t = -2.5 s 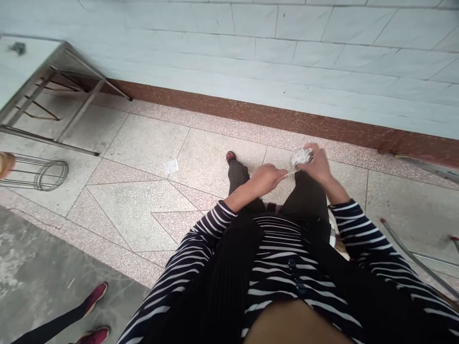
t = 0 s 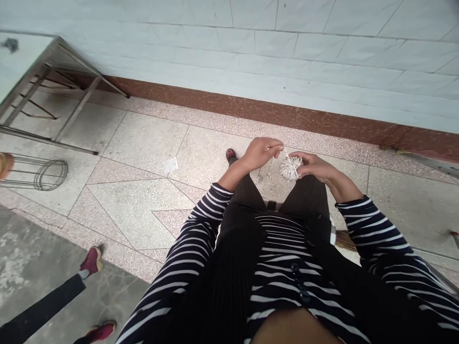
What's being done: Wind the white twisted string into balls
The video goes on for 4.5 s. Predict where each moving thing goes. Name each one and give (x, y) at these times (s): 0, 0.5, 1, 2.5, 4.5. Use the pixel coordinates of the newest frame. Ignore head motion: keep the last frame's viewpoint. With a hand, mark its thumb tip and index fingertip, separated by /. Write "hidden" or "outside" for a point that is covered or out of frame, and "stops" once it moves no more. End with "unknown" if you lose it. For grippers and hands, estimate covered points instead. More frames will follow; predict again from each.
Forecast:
ball of white twisted string: (290, 168) (315, 132) (300, 157) (354, 136) (293, 165)
left hand: (283, 148)/(275, 160) (282, 175)/(275, 186) (276, 158)/(273, 167) (264, 156)/(262, 165) (288, 157)/(282, 164)
right hand: (294, 172)/(287, 158) (307, 141)/(321, 122) (302, 166)/(299, 144) (360, 131)/(338, 117) (292, 169)/(290, 156)

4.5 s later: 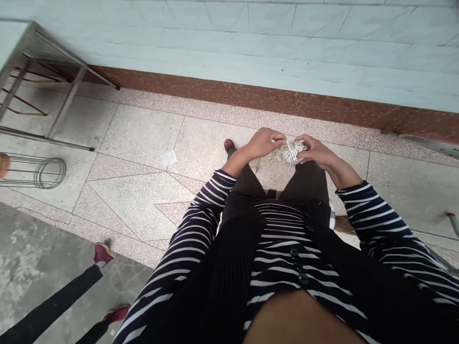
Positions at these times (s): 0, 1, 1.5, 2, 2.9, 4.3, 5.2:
ball of white twisted string: (292, 152) (354, 118) (389, 97) (328, 106) (341, 108) hidden (300, 164)
left hand: (287, 143)/(281, 151) (270, 150)/(268, 152) (269, 142)/(269, 131) (291, 159)/(283, 169) (281, 150)/(279, 155) (287, 152)/(283, 159) (287, 150)/(289, 148)
right hand: (291, 156)/(289, 143) (367, 121)/(355, 102) (356, 99)/(343, 75) (309, 127)/(318, 102) (341, 116)/(337, 94) unknown

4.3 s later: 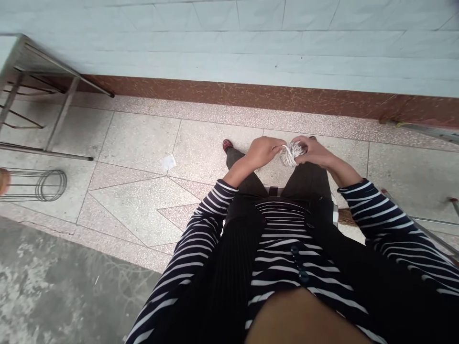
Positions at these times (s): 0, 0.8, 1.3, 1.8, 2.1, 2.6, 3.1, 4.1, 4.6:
ball of white twisted string: hidden (298, 159) (300, 169) (347, 148) (322, 151) (314, 155) (310, 155) (310, 123) (307, 139)
left hand: (285, 149)/(282, 156) (284, 147)/(286, 144) (269, 141)/(268, 151) (239, 146)/(243, 152) (279, 146)/(283, 132) (273, 147)/(277, 150) (293, 145)/(298, 145) (283, 169)/(274, 177) (282, 141)/(278, 150)

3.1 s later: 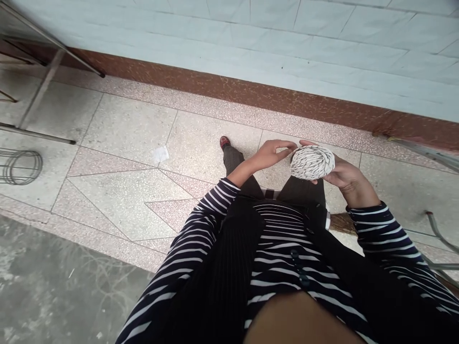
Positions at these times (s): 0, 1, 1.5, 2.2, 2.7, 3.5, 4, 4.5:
ball of white twisted string: (312, 162) (315, 131) (312, 147) (302, 160) (290, 163) (286, 173) (314, 147) (294, 153)
left hand: (296, 151)/(300, 151) (283, 173)/(273, 181) (284, 145)/(280, 154) (284, 144)/(279, 152) (282, 162)/(276, 169) (274, 172)/(279, 171) (275, 174)/(269, 183) (283, 169)/(275, 179)
right hand: (316, 169)/(299, 144) (313, 141)/(324, 118) (315, 152)/(303, 134) (305, 165)/(292, 147) (289, 172)/(286, 160) (287, 187)/(282, 164) (307, 155)/(316, 141) (290, 163)/(292, 144)

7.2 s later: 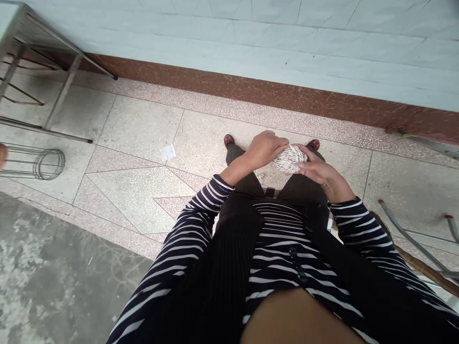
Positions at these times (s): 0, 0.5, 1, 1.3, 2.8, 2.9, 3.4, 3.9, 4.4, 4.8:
ball of white twisted string: (290, 159) (310, 144) (290, 162) (298, 157) (296, 163) (295, 167) (342, 115) (338, 117) (333, 118) (290, 168)
left hand: (288, 145)/(282, 152) (281, 148)/(280, 156) (280, 149)/(277, 157) (286, 140)/(287, 146) (286, 152)/(283, 159) (287, 150)/(285, 156) (290, 163)/(284, 172) (287, 151)/(285, 156) (287, 164)/(281, 172) (287, 145)/(284, 151)
right hand: (292, 167)/(289, 148) (314, 161)/(317, 127) (293, 162)/(287, 146) (308, 164)/(298, 144) (294, 162)/(296, 150) (296, 164)/(297, 152) (337, 128)/(334, 113) unknown

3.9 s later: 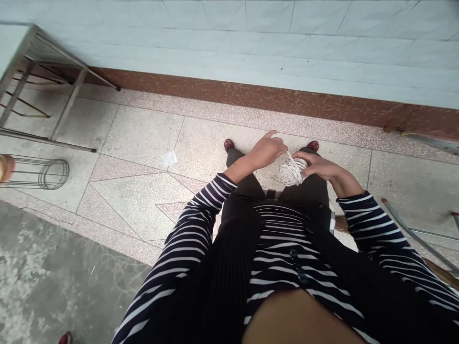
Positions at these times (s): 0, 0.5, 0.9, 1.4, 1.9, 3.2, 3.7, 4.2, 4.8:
ball of white twisted string: (334, 117) (330, 118) (289, 169) (317, 124) (291, 170) (322, 119) (301, 157) (309, 143) (320, 126)
left hand: (286, 152)/(284, 158) (287, 165)/(281, 174) (285, 146)/(283, 153) (286, 164)/(279, 174) (284, 145)/(283, 151) (285, 159)/(281, 167) (283, 143)/(283, 151) (285, 157)/(280, 165) (285, 156)/(283, 164)

